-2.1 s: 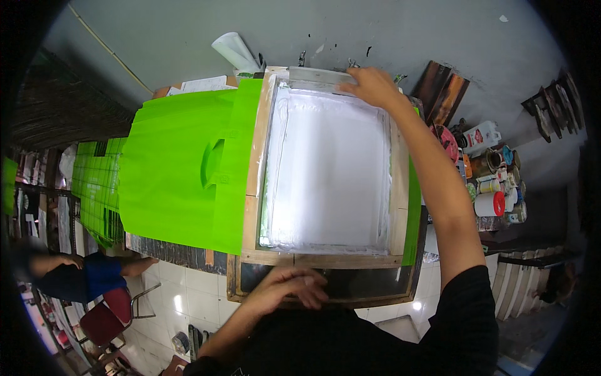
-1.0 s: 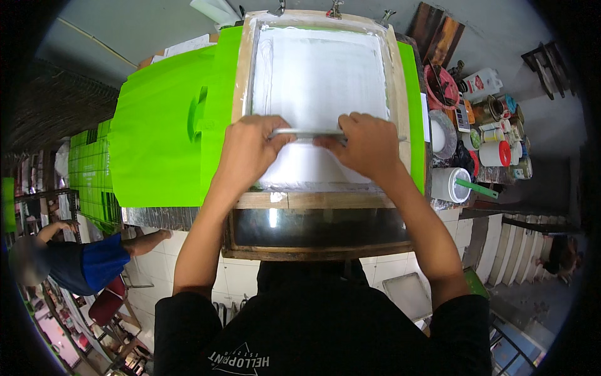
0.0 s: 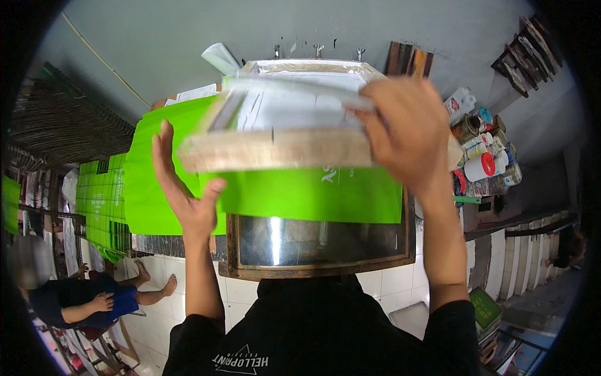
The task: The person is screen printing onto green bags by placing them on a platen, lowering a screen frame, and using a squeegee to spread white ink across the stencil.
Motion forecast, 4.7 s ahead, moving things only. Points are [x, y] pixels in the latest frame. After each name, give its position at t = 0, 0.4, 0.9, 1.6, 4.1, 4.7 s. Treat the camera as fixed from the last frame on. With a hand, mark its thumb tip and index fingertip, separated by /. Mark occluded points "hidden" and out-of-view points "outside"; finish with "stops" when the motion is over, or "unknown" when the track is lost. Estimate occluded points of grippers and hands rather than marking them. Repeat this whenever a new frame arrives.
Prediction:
metal squeegee: [315, 94] hidden hidden hidden hidden [316, 185]
wooden screen printing frame: [305, 111] [307, 21] [339, 21] [329, 21] [297, 18] [314, 141]
green bag: [305, 164] [302, 154] [196, 178] [86, 183] stops
green bag: [164, 174] [164, 174] [164, 174] [178, 167] [301, 160] [305, 151]
left hand: [232, 174]/[163, 135] [219, 169]/[216, 178] [113, 174]/[105, 170] [183, 195]/[186, 196] [388, 113]/[357, 75] [306, 228]/[309, 242]
right hand: [363, 110]/[373, 104] outside outside outside outside [326, 191]/[338, 186]

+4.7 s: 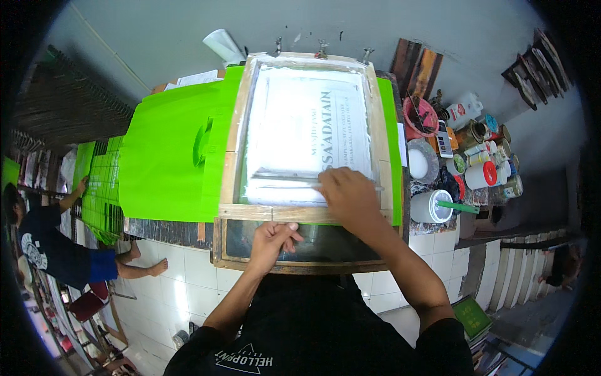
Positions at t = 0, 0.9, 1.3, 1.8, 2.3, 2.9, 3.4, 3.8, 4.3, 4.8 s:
metal squeegee: [305, 180] [303, 80] [303, 68] [301, 94] [296, 171] [304, 201] outside hidden hidden hidden
wooden screen printing frame: [308, 134] [308, 140] [304, 135] [304, 135] [304, 135] [304, 135] [308, 42] [327, 15] stops
green bag: [300, 146] [300, 146] [300, 146] [300, 146] [300, 146] [300, 146] [300, 146] [270, 145] [79, 237] [79, 237]
left hand: [293, 223]/[296, 237] [292, 233]/[297, 238] [285, 169]/[290, 168] [280, 96]/[277, 91] [274, 173]/[273, 166] [256, 223]/[225, 184] [210, 126]/[179, 112] [186, 145]/[183, 150] [209, 204]/[204, 184] [209, 215]/[207, 206]
right hand: [315, 187]/[328, 182] [311, 87]/[319, 80] [301, 74]/[322, 63] [301, 103]/[326, 98] [302, 179]/[328, 171] [324, 212]/[327, 202] outside outside outside outside

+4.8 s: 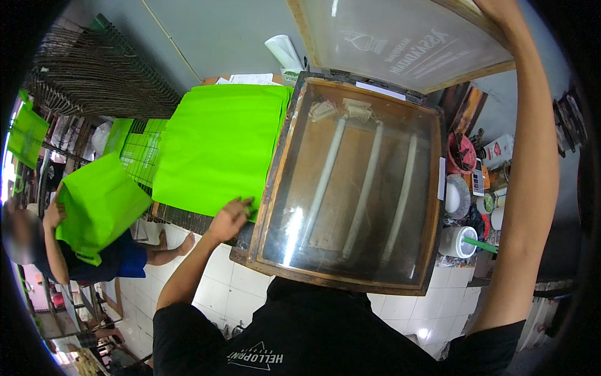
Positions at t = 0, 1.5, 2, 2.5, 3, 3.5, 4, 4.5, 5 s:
metal squeegee: hidden hidden hidden hidden [362, 184] [349, 217] [365, 117] [370, 87] [364, 112]
wooden screen printing frame: [402, 42] hidden hidden [385, 34] [364, 151] [361, 157] [360, 161] [360, 156] [360, 156]
green bag: [221, 149] [341, 173] [342, 171] [342, 168] [350, 164] stops
left hand: [248, 214]/[248, 204] [427, 161]/[412, 114] [431, 157]/[413, 110] [434, 143]/[412, 99] [335, 236]/[337, 242] [338, 241]/[335, 250] [331, 251]/[332, 254] [348, 154]/[350, 149] [346, 110]/[341, 103]

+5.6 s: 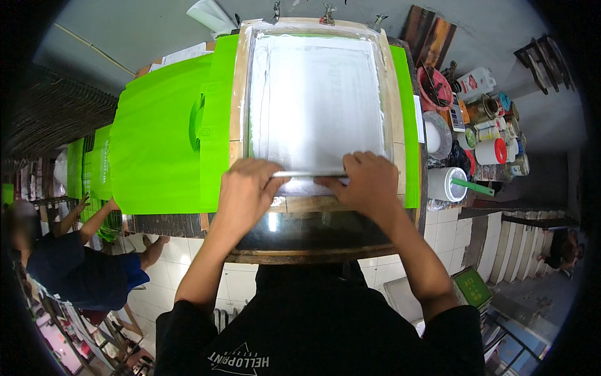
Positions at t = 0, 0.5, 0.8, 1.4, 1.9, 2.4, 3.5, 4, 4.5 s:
metal squeegee: [313, 175] [316, 187] [339, 63] hidden hidden hidden hidden hidden hidden
wooden screen printing frame: [316, 111] [316, 111] [316, 81] outside outside outside hidden hidden outside
green bag: [308, 118] [308, 118] [308, 118] [256, 129] [86, 186] stops
green bag: [160, 139] [160, 139] [160, 139] [160, 139] [160, 139] [162, 139] [305, 130] [304, 126] [304, 122]
left hand: [282, 180]/[277, 171] [267, 211]/[225, 176] [228, 172]/[123, 128] [168, 135]/[157, 130] [222, 209]/[225, 179] [169, 156]/[176, 146] [397, 98]/[370, 50] [400, 95]/[370, 47] [403, 85]/[368, 41]
right hand: [322, 180]/[350, 170] [342, 195]/[350, 185] [402, 102]/[424, 88] unknown

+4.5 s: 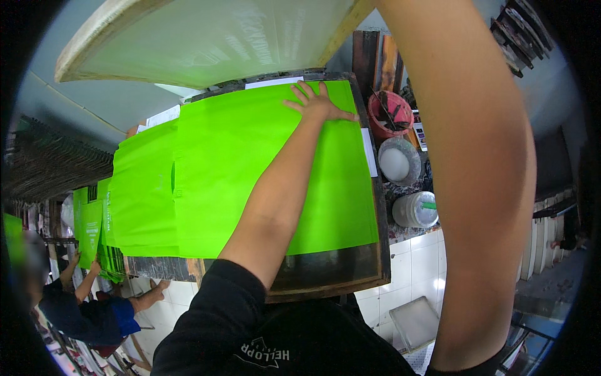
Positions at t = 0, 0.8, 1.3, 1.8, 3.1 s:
metal squeegee: hidden [263, 209] [257, 195] [255, 86] [264, 234]
wooden screen printing frame: [221, 36] [268, 158] [267, 163] stops
left hand: [355, 119]/[317, 80] [273, 255]/[276, 268] [273, 260]/[274, 271] [255, 269]/[272, 271] [240, 239]/[237, 232]
right hand: outside [279, 218]/[290, 212] [271, 200]/[281, 193] [267, 88]/[277, 77] [279, 236]/[295, 226]

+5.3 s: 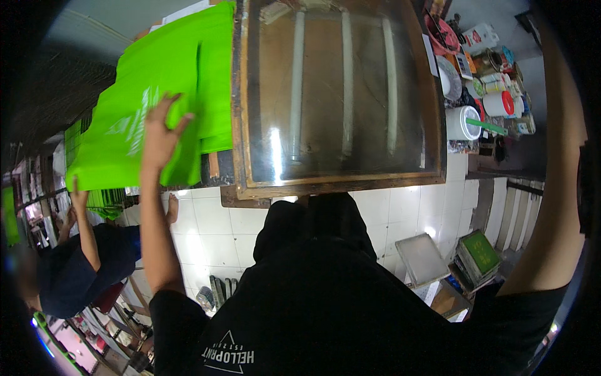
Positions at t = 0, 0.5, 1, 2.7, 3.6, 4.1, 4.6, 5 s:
green bag: [141, 127] [58, 147] stops
green bag: [193, 61] [193, 61] [193, 61] [193, 61] [193, 61] [153, 82] [155, 68] [149, 47]
left hand: [187, 118]/[177, 95] [235, 140]/[231, 116] [234, 111]/[228, 105] [229, 159]/[226, 169] [233, 139]/[221, 121] [183, 98]/[189, 101] [201, 105]/[203, 108] [165, 96]/[168, 98]

